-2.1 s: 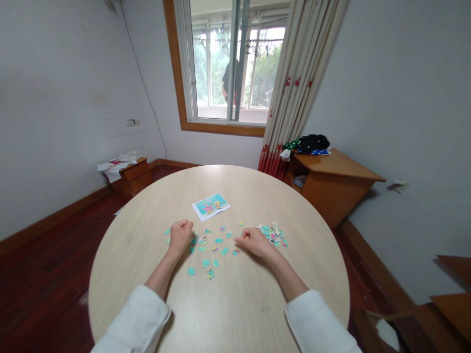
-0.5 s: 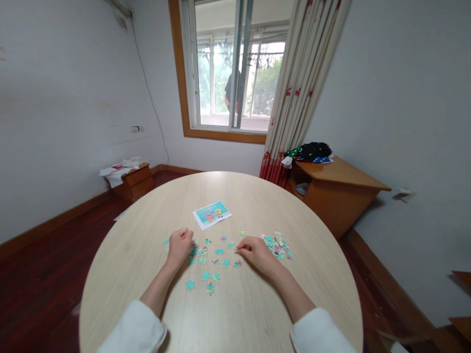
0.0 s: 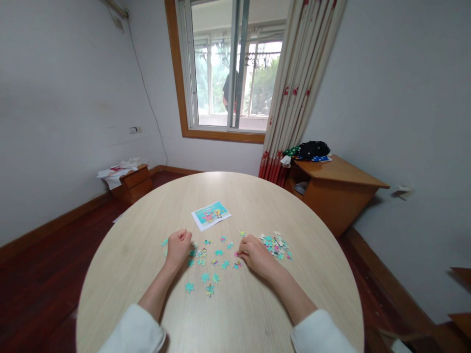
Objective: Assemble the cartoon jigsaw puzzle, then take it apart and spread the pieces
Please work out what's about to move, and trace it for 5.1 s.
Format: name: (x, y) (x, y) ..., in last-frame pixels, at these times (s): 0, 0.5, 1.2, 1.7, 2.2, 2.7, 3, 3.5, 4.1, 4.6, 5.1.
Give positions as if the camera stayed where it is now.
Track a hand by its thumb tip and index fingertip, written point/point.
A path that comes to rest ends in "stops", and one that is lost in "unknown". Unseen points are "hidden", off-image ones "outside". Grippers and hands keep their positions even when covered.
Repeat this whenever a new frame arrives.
pale multicolored puzzle piece: hidden hidden (254, 235) (238, 241) stops
turquoise puzzle piece: hidden hidden hidden hidden hidden (266, 241) (265, 240) (265, 231) (248, 238) (250, 236) (251, 234)
right hand: (239, 254)/(237, 259) (259, 238)/(255, 237) (255, 230)/(250, 230) (241, 240)/(236, 237) (266, 238)/(265, 236) (266, 242)/(263, 239) (266, 239)/(262, 239) (263, 228)/(261, 226) (250, 235)/(246, 235) (252, 239)/(247, 243) (252, 232)/(248, 223)

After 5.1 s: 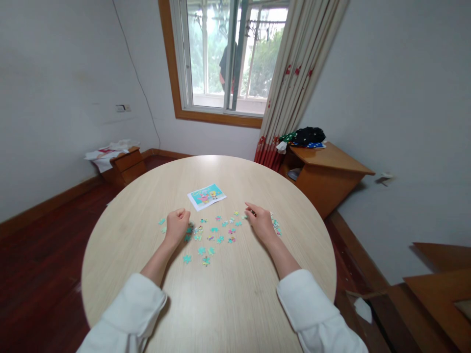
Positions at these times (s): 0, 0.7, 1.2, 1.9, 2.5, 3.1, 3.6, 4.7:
turquoise puzzle piece: (246, 213) (244, 212) (232, 213) (225, 210) (226, 212) (224, 216) stops
yellow-green puzzle piece: hidden hidden hidden hidden hidden (254, 225) (250, 213) (249, 212)
right hand: (247, 211)/(243, 203) (245, 213)/(244, 199) (235, 212)/(231, 197) (227, 212)/(222, 200) (229, 213)/(225, 198) (253, 227)/(253, 224) (252, 213)/(249, 213) (267, 213)/(269, 215)

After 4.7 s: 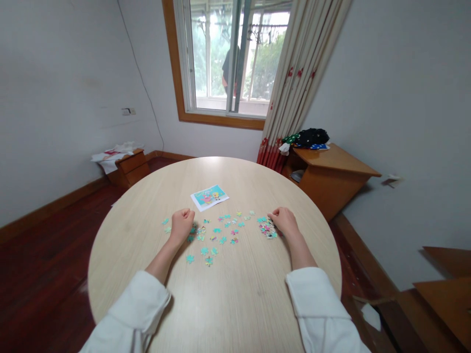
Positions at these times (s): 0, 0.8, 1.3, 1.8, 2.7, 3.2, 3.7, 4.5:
turquoise patterned puzzle piece: hidden (271, 213) (274, 211) (231, 218) (230, 217) (233, 222) stops
left hand: (192, 214)/(184, 220) (190, 213)/(182, 219) (189, 213)/(182, 220) (192, 214)/(184, 220) (197, 213)/(198, 214) (194, 216)/(196, 217) (193, 215)/(195, 217) (190, 215)/(193, 213)
right hand: (270, 214)/(273, 216) (271, 212)/(272, 213) (276, 205)/(273, 208) (232, 219)/(226, 215) (230, 219)/(226, 216) (248, 208)/(243, 205) (263, 208)/(258, 205) (261, 217)/(262, 218)

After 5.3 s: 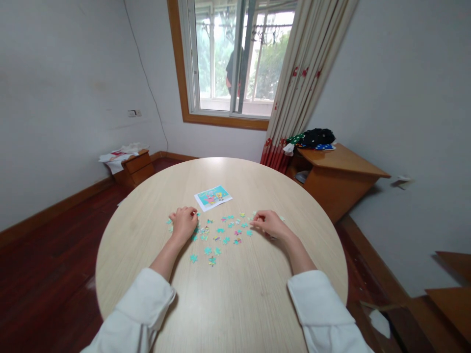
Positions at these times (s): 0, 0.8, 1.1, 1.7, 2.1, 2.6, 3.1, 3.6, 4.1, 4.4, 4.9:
green patterned puzzle piece: hidden (270, 221) (271, 218) (222, 221) (214, 225) (217, 223) (216, 226) stops
turquoise puzzle piece: hidden hidden hidden hidden hidden hidden hidden (279, 223) (276, 208) (243, 213) (226, 221)
left hand: (194, 214)/(197, 214) (194, 215)/(197, 215) (194, 215)/(197, 215) (196, 215)/(199, 215) (197, 215)/(199, 215) (196, 215)/(200, 216) (195, 215)/(199, 215) (195, 215)/(198, 215) (196, 214)/(199, 214) (220, 220)/(220, 224) (228, 226)/(226, 233)
right hand: (251, 223)/(255, 226) (271, 220)/(274, 220) (271, 218)/(272, 216) (224, 218)/(223, 219) (215, 223)/(215, 223) (219, 221)/(219, 219) (278, 220)/(276, 221) (279, 222)/(276, 223) (274, 204)/(275, 205) (242, 212)/(241, 211) (226, 221)/(225, 220)

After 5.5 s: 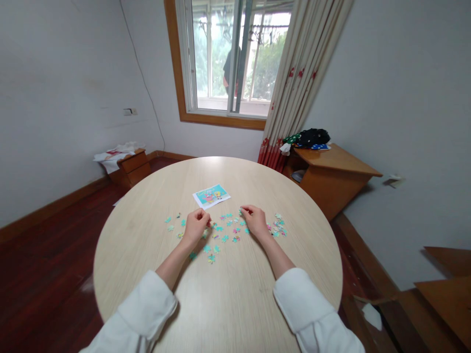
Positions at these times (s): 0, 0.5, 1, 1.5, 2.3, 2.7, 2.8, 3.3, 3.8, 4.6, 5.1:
turquoise puzzle piece: (210, 222) (211, 215) (198, 213) (186, 218) stops
turquoise puzzle piece: hidden hidden hidden hidden hidden (275, 217) (275, 216) (274, 213) (221, 219) (217, 220) (215, 218)
pale green puzzle piece: hidden hidden hidden hidden hidden hidden hidden hidden (224, 219) (250, 216) (254, 225)
left hand: (210, 216)/(208, 221) (213, 212)/(206, 219) (202, 208)/(196, 214) (188, 216)/(188, 218) (185, 213)/(186, 215) (186, 210)/(188, 213) (186, 210)/(188, 212) (196, 209)/(197, 210) (220, 216)/(224, 227) (218, 219)/(216, 220) (215, 218)/(215, 215)
right hand: (241, 210)/(239, 209) (233, 209)/(234, 210) (233, 209)/(234, 210) (233, 209)/(234, 211) (246, 204)/(245, 206) (276, 214)/(278, 211) (275, 215)/(275, 213) (273, 212)/(271, 208) (223, 219)/(223, 217) (250, 217)/(247, 213) (255, 226)/(255, 222)

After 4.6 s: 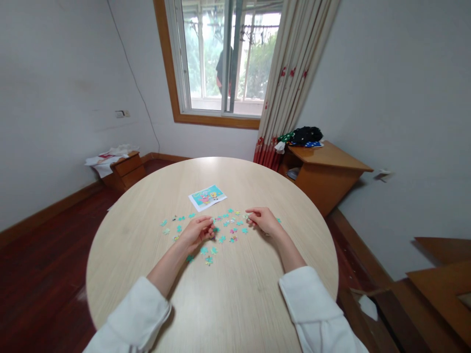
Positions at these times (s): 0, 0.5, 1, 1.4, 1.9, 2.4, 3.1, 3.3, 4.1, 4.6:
turquoise puzzle piece: (214, 222) (212, 219) (198, 214) (182, 210) (155, 221) (151, 223) hidden hidden (151, 223) (151, 223)
pale green puzzle piece: (247, 216) (251, 225) stops
colorful puzzle piece: hidden hidden hidden hidden hidden hidden (276, 222) (276, 220) (267, 214) (263, 212)
left hand: (214, 221)/(213, 221) (212, 219)/(211, 217) (201, 211)/(197, 211) (185, 206)/(181, 210) (154, 219)/(154, 220) (151, 221)/(145, 221) (155, 204)/(152, 208) (162, 204)/(159, 207) (201, 215)/(198, 220) (233, 246)/(235, 243)
right hand: (247, 216)/(244, 213) (252, 225)/(252, 221) (252, 225)/(253, 226) (254, 216)/(254, 219) (274, 216)/(272, 218) (280, 217)/(277, 219) (276, 222)/(277, 224) (278, 222)/(276, 222) (267, 212)/(265, 207) (264, 212)/(264, 211)

